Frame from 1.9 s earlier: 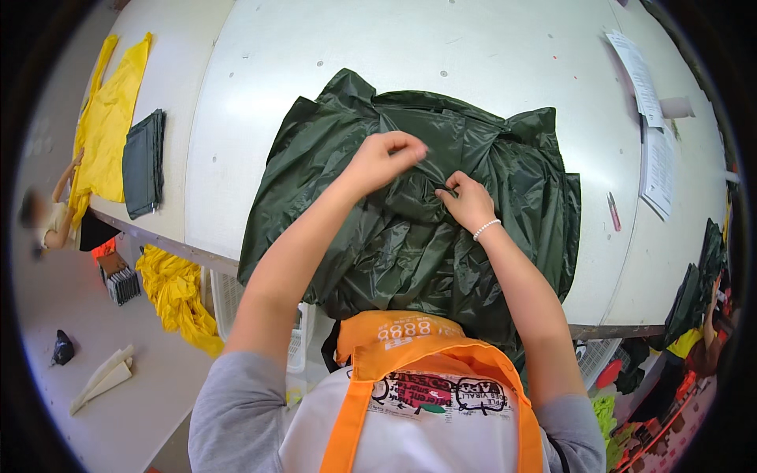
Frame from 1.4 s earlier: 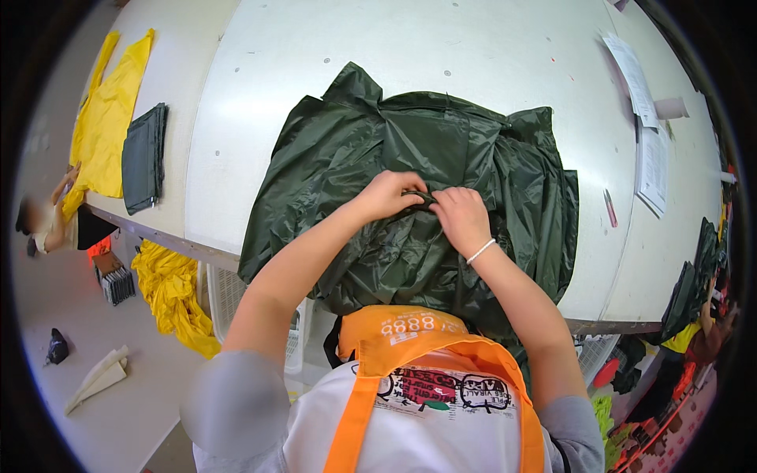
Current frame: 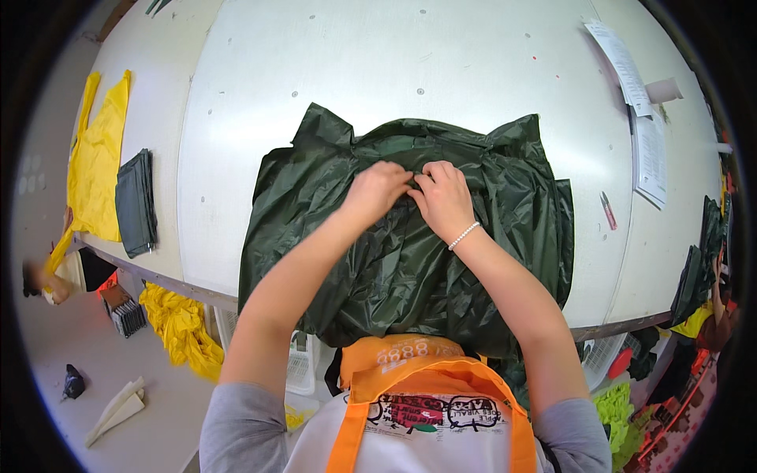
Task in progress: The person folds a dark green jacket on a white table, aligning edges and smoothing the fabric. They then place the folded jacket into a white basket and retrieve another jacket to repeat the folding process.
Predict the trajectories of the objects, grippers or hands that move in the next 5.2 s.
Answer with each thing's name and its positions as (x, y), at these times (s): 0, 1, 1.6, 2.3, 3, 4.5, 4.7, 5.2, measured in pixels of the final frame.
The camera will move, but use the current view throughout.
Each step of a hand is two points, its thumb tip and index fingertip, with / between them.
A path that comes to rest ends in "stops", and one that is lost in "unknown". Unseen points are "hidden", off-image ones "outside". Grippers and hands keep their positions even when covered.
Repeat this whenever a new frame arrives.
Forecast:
dark green jacket: (408, 246) (409, 246) (409, 236) (401, 232) (415, 241) (442, 238) (447, 239) (454, 236)
left hand: (405, 191)/(408, 174) (399, 128)/(392, 123) (361, 114)/(364, 108) (359, 114)/(364, 107) (448, 161)/(439, 135) (493, 137)/(485, 137) (485, 138)/(476, 140) (453, 120)/(446, 127)
right hand: (418, 189)/(422, 183) (429, 172)/(422, 156) (426, 130)/(430, 127) (431, 134)/(436, 132) (458, 138)/(463, 136) (505, 143)/(508, 141) (506, 143)/(508, 141) (517, 138)/(518, 135)

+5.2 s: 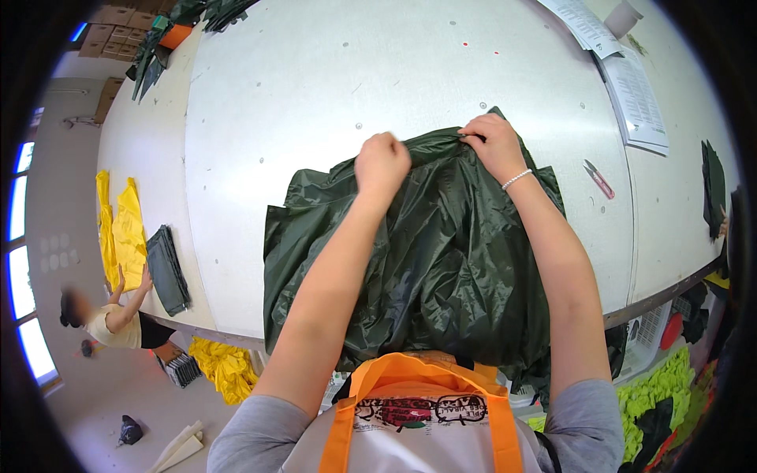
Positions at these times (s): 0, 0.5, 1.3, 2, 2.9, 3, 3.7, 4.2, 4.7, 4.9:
dark green jacket: (426, 254) (424, 252) (382, 275) (359, 302) (358, 310) (357, 307) (349, 300) (348, 301) (348, 308) (348, 310)
pink thread snips: (600, 180) (600, 180) (374, 215) (281, 240) (275, 254) (276, 250) (286, 250) (297, 240) (279, 252) (282, 249)
left hand: (395, 144)/(393, 151) (300, 203)/(273, 195) (295, 233)/(296, 229) (285, 247)/(284, 244) (284, 253)/(277, 255) (284, 251)/(276, 253) (272, 242)/(280, 243) stops
right hand: (465, 137)/(466, 134) (562, 148)/(568, 131) (365, 216)/(364, 201) (287, 236)/(285, 232) (287, 254)/(288, 242) (289, 249)/(290, 238) (287, 250)/(289, 237) (296, 239)/(301, 225) (291, 250)/(289, 238) (292, 249)/(293, 234)

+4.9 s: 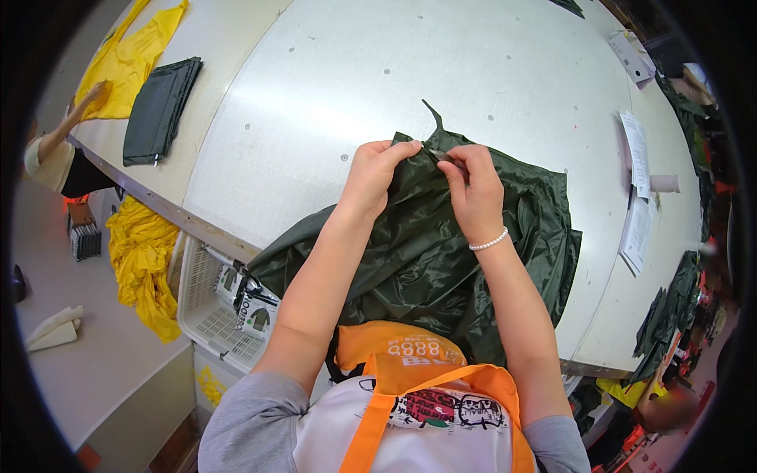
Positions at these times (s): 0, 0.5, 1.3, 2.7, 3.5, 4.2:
dark green jacket: (423, 254) (492, 248) (550, 254) (545, 257) (548, 252) (474, 244)
pink thread snips: (447, 160) (591, 235) (612, 226) (611, 217) (613, 228) (612, 290)
left hand: (415, 143)/(421, 152) (455, 149)/(450, 125) (575, 195)/(585, 195) (573, 208)/(580, 207) (569, 201)/(583, 189) (533, 252)/(528, 242)
right hand: (440, 166)/(454, 155) (575, 229)/(578, 225) (586, 219)/(589, 209) (592, 215)/(587, 214) (600, 228)/(601, 226) (540, 284)/(528, 280)

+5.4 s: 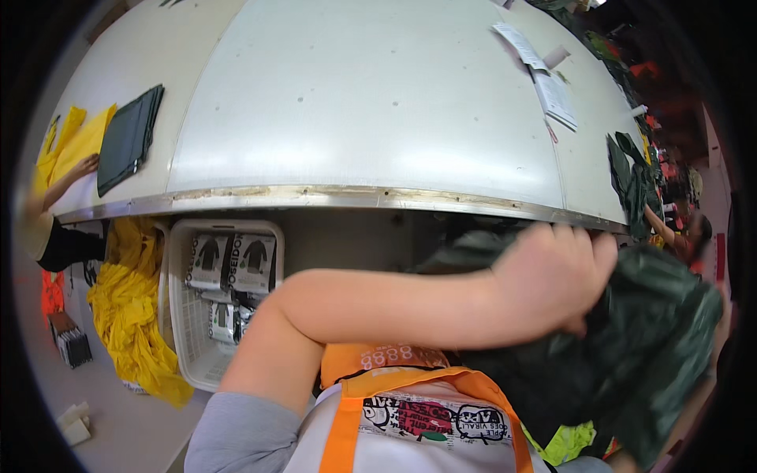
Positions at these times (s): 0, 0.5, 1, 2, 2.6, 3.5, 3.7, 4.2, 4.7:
dark green jacket: (615, 337) (445, 73) (404, 47) (343, 114) (361, 88) (381, 102) (382, 104) (384, 110) (388, 114)
right hand: (717, 291)/(719, 269) (680, 70)/(672, 51) outside (446, 158)/(452, 135) (377, 141)/(374, 133) (395, 146)/(393, 145) (383, 155)/(387, 155) (410, 157)/(423, 150) (476, 158)/(475, 157)

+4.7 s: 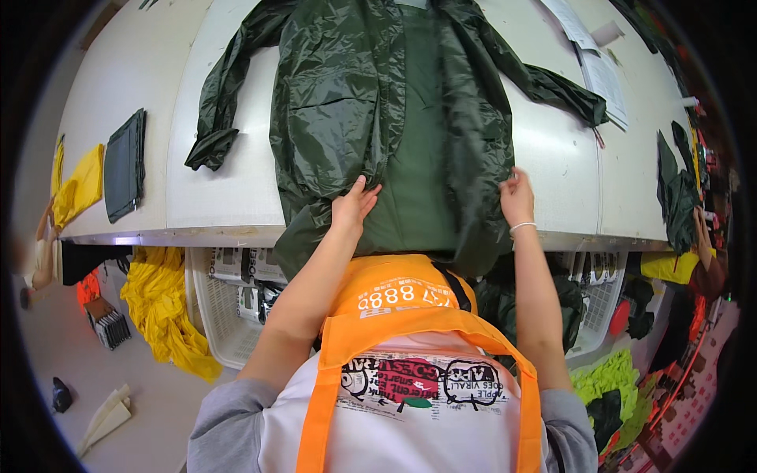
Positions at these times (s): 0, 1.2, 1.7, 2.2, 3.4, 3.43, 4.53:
dark green jacket: (396, 118) (400, 134) (404, 130) (406, 129) (397, 137) stops
left hand: (363, 177)/(366, 181) (460, 206)/(454, 216) (486, 218)/(473, 213) (453, 205)/(440, 214) (383, 204)/(387, 208) (388, 206)/(390, 210) (394, 202)/(395, 205)
right hand: (502, 177)/(503, 172) (473, 217)/(476, 214) (461, 223)/(473, 229) (481, 230)/(488, 221) (426, 244)/(434, 248) (426, 245)/(432, 250) (412, 213)/(409, 214)

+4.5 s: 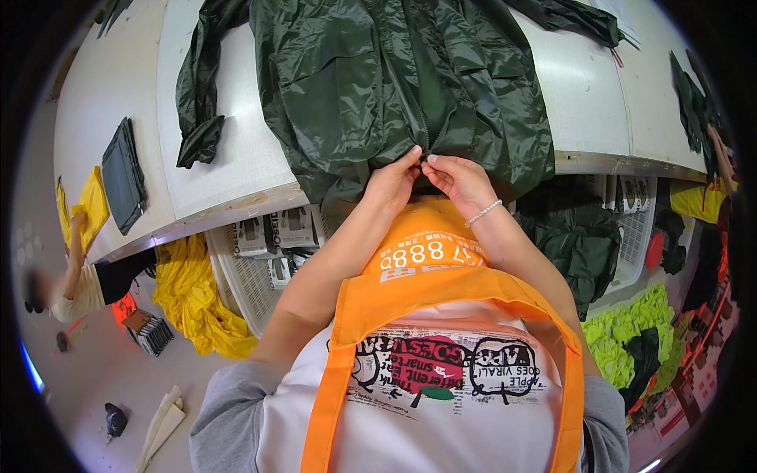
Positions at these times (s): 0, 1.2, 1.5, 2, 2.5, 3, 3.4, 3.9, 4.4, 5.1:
dark green jacket: (400, 71) (397, 42) (388, 37) (384, 43) (393, 47) (393, 74) (378, 54) (398, 55) (388, 24) (385, 33)
left hand: (411, 147)/(413, 150) (420, 183)/(428, 191) (432, 198)/(439, 205) (435, 201)/(431, 209) (422, 214)/(422, 227) (435, 253)/(423, 257) (406, 224)/(400, 245) (243, 40)/(227, 52) outside outside
right hand: (433, 157)/(431, 159) (437, 174)/(434, 165) (446, 188)/(450, 185) (443, 200)/(445, 187) (426, 61)/(432, 57) outside outside (519, 1)/(530, 3) outside outside

